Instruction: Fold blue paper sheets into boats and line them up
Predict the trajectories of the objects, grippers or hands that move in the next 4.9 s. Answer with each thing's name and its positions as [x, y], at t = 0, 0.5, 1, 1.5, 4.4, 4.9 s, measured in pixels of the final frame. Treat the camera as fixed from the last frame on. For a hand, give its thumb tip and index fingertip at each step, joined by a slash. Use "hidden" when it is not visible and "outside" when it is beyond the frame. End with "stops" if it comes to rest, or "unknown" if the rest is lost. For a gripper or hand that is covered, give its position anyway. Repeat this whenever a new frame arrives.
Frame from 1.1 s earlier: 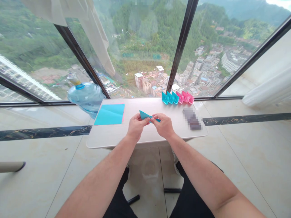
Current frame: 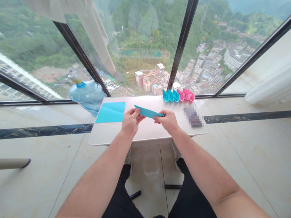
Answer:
blue paper boat: [149, 113] [145, 113] [141, 114] [142, 113] hidden hidden
left hand: [142, 109]/[140, 111] [136, 105]/[135, 108] [139, 106]/[137, 108] [139, 105]/[136, 108] [143, 111]/[141, 109] [142, 111]/[140, 109]
right hand: [153, 118]/[156, 118] [153, 118]/[152, 120] [151, 121]/[149, 121] [152, 120]/[152, 116] unknown

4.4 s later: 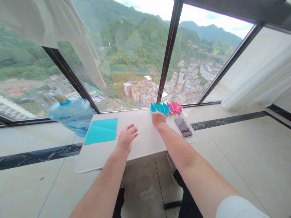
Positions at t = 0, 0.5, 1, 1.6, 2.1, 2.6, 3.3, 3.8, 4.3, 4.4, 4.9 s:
blue paper sheet: [102, 131] [102, 131] [102, 131] [102, 131] [107, 132] [107, 132] [107, 131] [107, 130] [133, 130] [140, 131] [156, 126]
left hand: [137, 127]/[135, 125] [137, 127]/[135, 125] [136, 127]/[135, 125] [121, 125]/[119, 123] [96, 130]/[95, 131] unknown

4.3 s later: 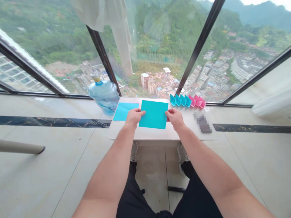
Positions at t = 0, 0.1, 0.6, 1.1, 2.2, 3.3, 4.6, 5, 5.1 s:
blue paper sheet: [154, 114] [161, 116] [181, 113] [176, 118] [176, 111] [171, 113] hidden [170, 113] [172, 116]
dark smartphone: [203, 124] [203, 124] [203, 124] [203, 124] [203, 124] [203, 124] hidden [146, 104] [146, 104]
left hand: [147, 111]/[142, 112] [154, 113]/[150, 114] [174, 112]/[168, 113] [166, 120]/[162, 118] [167, 114]/[163, 112] [161, 114]/[156, 114] unknown
right hand: [164, 112]/[165, 112] [169, 115]/[169, 115] [183, 115]/[181, 114] [180, 118]/[179, 117] [180, 115]/[179, 115] [188, 112]/[191, 112] unknown

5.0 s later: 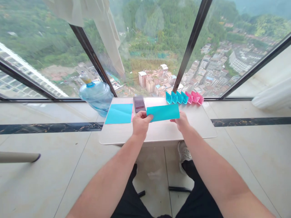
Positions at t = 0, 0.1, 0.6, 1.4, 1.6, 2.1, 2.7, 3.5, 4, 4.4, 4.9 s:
blue paper sheet: [163, 113] [164, 115] [166, 119] [165, 120] [165, 120] [165, 120] [169, 126] [170, 130] [170, 130] [168, 129] [167, 144]
left hand: [154, 115]/[149, 116] [155, 117]/[151, 117] [159, 118]/[154, 117] [159, 118]/[155, 119] [159, 117]/[155, 119] [159, 117]/[155, 119] [162, 121]/[159, 122] [166, 117]/[162, 120] [165, 116]/[161, 119] [165, 118]/[163, 122] [170, 129]/[167, 133]
right hand: [176, 106]/[171, 111] [182, 106]/[175, 113] [175, 118]/[178, 119] [174, 119]/[177, 120] [174, 118]/[177, 120] [174, 119]/[177, 121] [172, 119]/[172, 117] [171, 115]/[171, 118] [172, 114]/[172, 117] [172, 114]/[173, 117] [167, 125]/[168, 126]

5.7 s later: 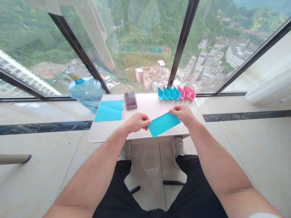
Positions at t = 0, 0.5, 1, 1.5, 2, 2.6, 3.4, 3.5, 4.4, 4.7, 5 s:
blue paper sheet: [164, 124] [156, 124] [155, 124] [154, 126] [154, 127] [155, 126] [156, 125] [156, 125] [157, 125] stops
left hand: [154, 123]/[150, 126] [146, 118]/[149, 117] [150, 123]/[153, 122] [151, 123]/[152, 123] [150, 123]/[152, 123] [152, 125]/[156, 122] [155, 126]/[157, 124] [154, 126]/[157, 124] [153, 126]/[156, 124] [152, 126]/[155, 125] [152, 127]/[154, 126]
right hand: [169, 110]/[171, 113] [161, 112]/[162, 114] [160, 118]/[159, 118] [160, 120]/[157, 122] [161, 123]/[157, 124] [160, 124]/[156, 123] [161, 124]/[157, 125] [161, 124]/[157, 125] [161, 125]/[157, 125] [164, 126]/[161, 127] [167, 125]/[167, 127]

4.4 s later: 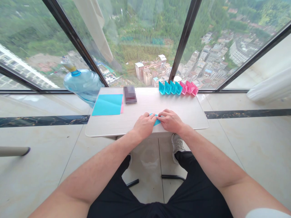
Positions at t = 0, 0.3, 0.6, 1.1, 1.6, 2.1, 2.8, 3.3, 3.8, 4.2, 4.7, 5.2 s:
left hand: [152, 122]/[156, 120] [152, 122]/[155, 121] [151, 122]/[153, 121] [156, 123]/[155, 117] [152, 121]/[153, 119] [148, 121]/[150, 122] [153, 127]/[152, 130] [154, 132]/[159, 127] [156, 131]/[157, 131] [156, 131]/[158, 128] [156, 130]/[159, 125] [156, 131]/[159, 126]
right hand: [161, 121]/[157, 120] [164, 122]/[161, 122] [167, 121]/[167, 123] [157, 118]/[152, 113] [158, 116]/[153, 110] [161, 133]/[155, 126] [163, 126]/[160, 128] [162, 118]/[161, 119] [159, 117]/[161, 117] stops

